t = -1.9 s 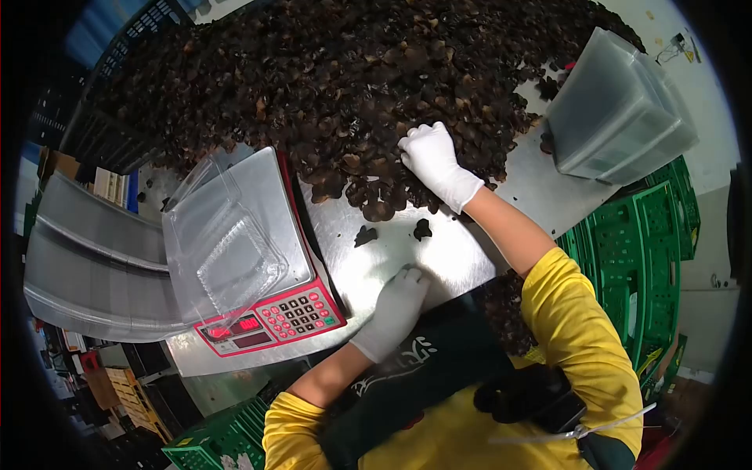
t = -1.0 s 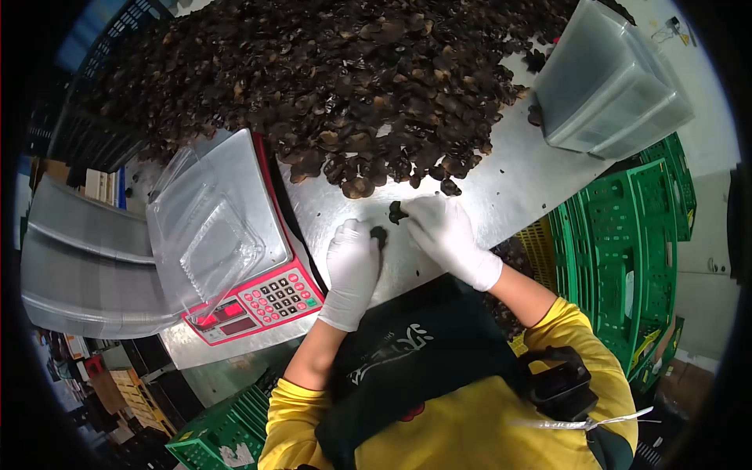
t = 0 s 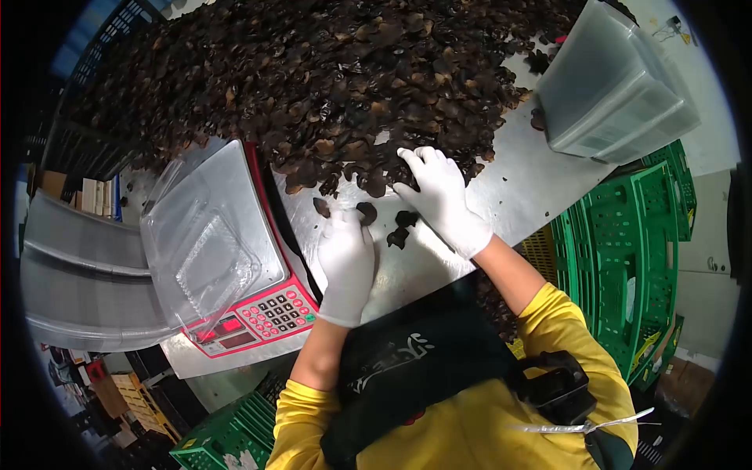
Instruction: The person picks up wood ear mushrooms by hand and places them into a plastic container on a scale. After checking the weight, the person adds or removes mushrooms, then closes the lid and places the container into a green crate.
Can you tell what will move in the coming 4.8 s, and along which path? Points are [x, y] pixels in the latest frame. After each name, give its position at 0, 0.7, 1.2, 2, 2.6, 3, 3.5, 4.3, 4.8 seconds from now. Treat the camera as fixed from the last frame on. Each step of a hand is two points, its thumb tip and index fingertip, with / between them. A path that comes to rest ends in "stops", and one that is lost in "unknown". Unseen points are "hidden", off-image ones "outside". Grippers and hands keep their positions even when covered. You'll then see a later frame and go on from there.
left hand: [363, 228]/[357, 220] [344, 194]/[337, 180] [350, 236]/[349, 214] [370, 192]/[366, 190] [383, 197]/[377, 185] [405, 186]/[396, 178] [389, 161]/[383, 159] [443, 308]/[445, 303] [350, 278]/[325, 226]
right hand: [403, 182]/[404, 159] [406, 151]/[402, 145] [392, 156]/[386, 144] [427, 207]/[421, 184] [450, 216]/[442, 197] [439, 180]/[432, 164] [462, 210]/[454, 195] [458, 178]/[463, 173] [447, 255]/[453, 180]

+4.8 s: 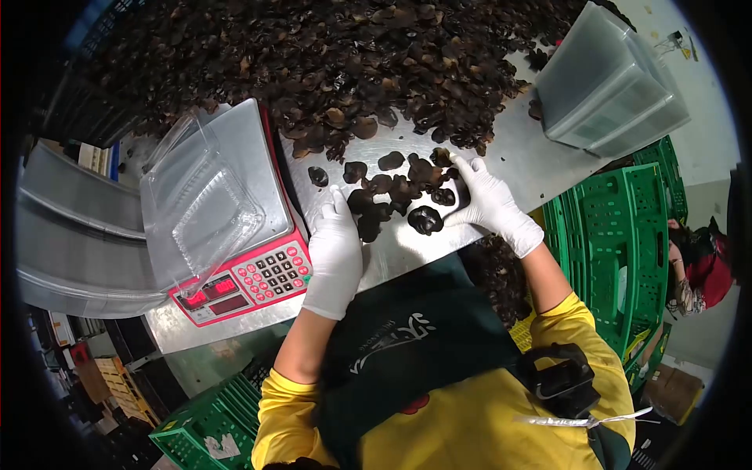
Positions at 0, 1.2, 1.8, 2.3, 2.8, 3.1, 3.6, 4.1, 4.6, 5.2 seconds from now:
handful of wood ear mushrooms: [397, 194] [397, 194] [401, 192] [412, 179] [397, 158] [179, 205] [198, 216] stops
small bunch of wood ear mushrooms: hidden hidden hidden hidden hidden hidden hidden [363, 134] [391, 119] [372, 149]
left hand: [350, 244]/[330, 188] [403, 208]/[393, 209] [386, 247]/[340, 173] [401, 226]/[389, 143] [393, 176]/[378, 138] [203, 215]/[171, 173] [203, 265]/[162, 198] [332, 186]/[319, 165] [317, 147]/[310, 126] [379, 225]/[374, 206]
right hand: [447, 225]/[456, 153] [458, 223]/[472, 168] [451, 211]/[451, 143] [423, 217]/[425, 144] [405, 170]/[388, 129] [204, 189]/[186, 166] [313, 123]/[301, 103] [376, 135]/[361, 132] [398, 108]/[391, 105] [373, 158]/[369, 129]

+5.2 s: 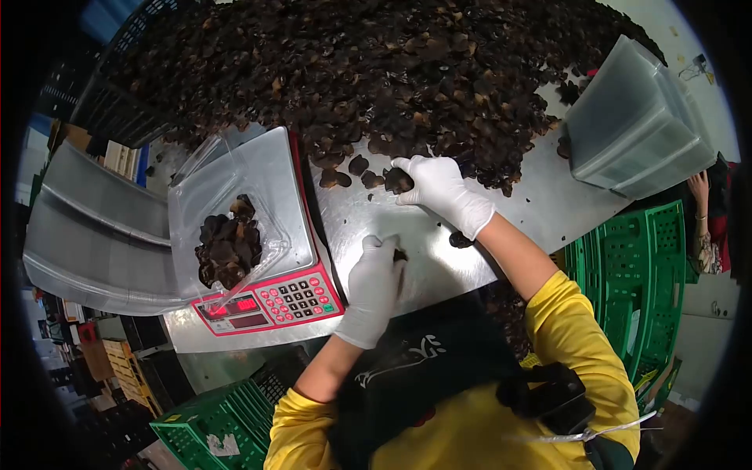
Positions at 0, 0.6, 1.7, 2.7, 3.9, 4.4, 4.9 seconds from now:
small bunch of wood ear mushrooms: [399, 181] [372, 180] [240, 227] hidden hidden hidden hidden
small bunch of wood ear mushrooms: hidden hidden [419, 160] [456, 149] [213, 238] [214, 232] hidden
light brown wood ear mushroom: hidden hidden [389, 197] [389, 197] [389, 197] [389, 197] [463, 163]
left hand: [400, 262]/[397, 243] [239, 260]/[224, 252] [382, 197]/[378, 180] [363, 159]/[354, 156] [208, 264]/[189, 246] [262, 283]/[249, 256] [433, 258]/[425, 224]
right hand: [400, 194]/[397, 164] [351, 183]/[333, 176] [425, 169]/[425, 155] [455, 149]/[448, 123] [207, 248]/[209, 225] [386, 182]/[388, 165] [466, 164]/[462, 154]

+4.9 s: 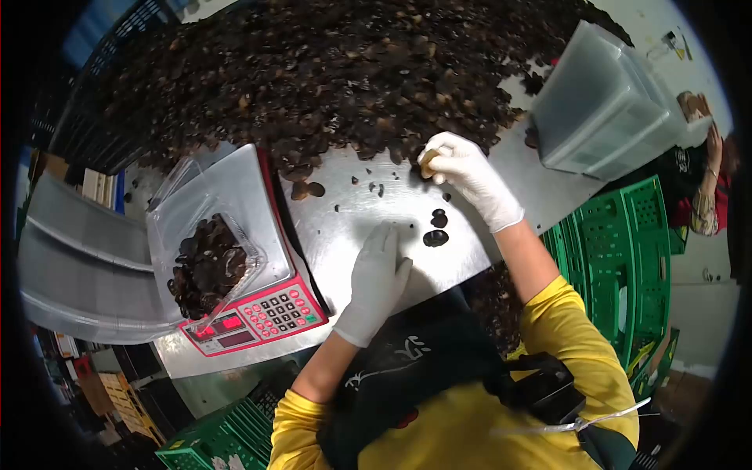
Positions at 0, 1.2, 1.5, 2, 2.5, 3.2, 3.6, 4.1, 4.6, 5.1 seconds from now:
light brown wood ear mushroom: [428, 163] [356, 171] [299, 219] [217, 297] stops
small mushroom scraps: hidden hidden hidden [331, 224] [437, 230] [457, 253] hidden hidden hidden hidden
left hand: [408, 259]/[397, 227] [165, 303]/[155, 289] [174, 293]/[167, 280] [360, 267]/[332, 235] [414, 227]/[392, 194] [442, 240]/[420, 204] [523, 338]/[531, 313] [389, 205]/[389, 200] [376, 245]/[374, 235] [376, 189]/[372, 178]
right hand: [431, 164]/[426, 154] [338, 174]/[331, 173] [175, 226]/[184, 228] [341, 194]/[330, 184] [469, 238]/[455, 222] [450, 216]/[442, 197] [536, 262]/[535, 256] [455, 171]/[446, 157] [445, 196]/[439, 189] [472, 224]/[472, 215]

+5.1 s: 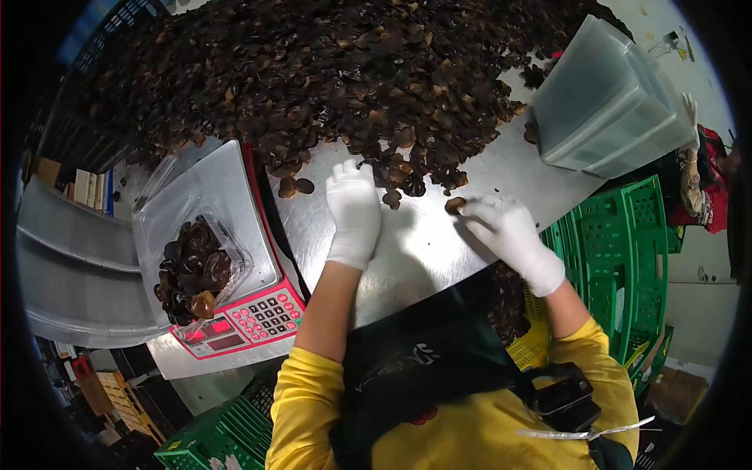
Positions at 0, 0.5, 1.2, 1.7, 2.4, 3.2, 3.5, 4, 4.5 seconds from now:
left hand: [367, 185]/[363, 174] [343, 226]/[337, 221] [371, 189]/[365, 193] [431, 218]/[420, 209] [364, 188]/[364, 187] [394, 220]/[385, 207] [388, 230]/[382, 214] [437, 254]/[435, 245] [421, 222]/[422, 207]
right hand: [469, 225]/[469, 215] [451, 245]/[453, 242] [438, 187]/[438, 176] [503, 176]/[494, 161] [456, 193]/[456, 178] [479, 206]/[473, 196] [523, 280]/[522, 269] [454, 191]/[460, 182] [510, 284]/[505, 273]

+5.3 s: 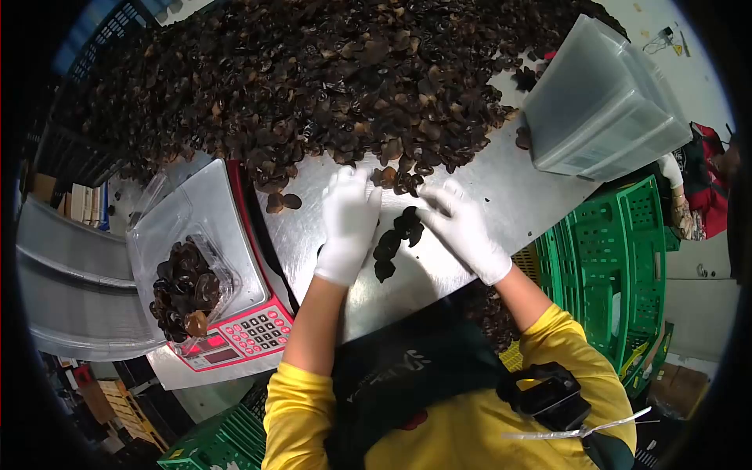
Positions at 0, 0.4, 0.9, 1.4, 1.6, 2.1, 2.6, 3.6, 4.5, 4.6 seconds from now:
handful of wood ear mushrooms: [397, 239] [397, 239] [397, 239] [397, 239] [397, 239] [382, 243] [393, 209] [173, 278] [179, 283] [179, 283]
left hand: [378, 193]/[371, 179] [371, 221]/[369, 212] [388, 190]/[379, 190] [474, 328]/[475, 311] [376, 273]/[347, 234] [372, 286]/[325, 220] [385, 231]/[374, 191] [181, 304]/[152, 263] [158, 367]/[145, 359] [173, 373]/[160, 364]
right hand: [423, 216]/[423, 195] [433, 203]/[436, 204] [429, 182]/[422, 176] [525, 294]/[518, 286] [479, 265]/[477, 246] [413, 269]/[414, 202] [396, 233]/[383, 187] [185, 270]/[171, 253] [353, 307]/[332, 297] [360, 340]/[340, 339]

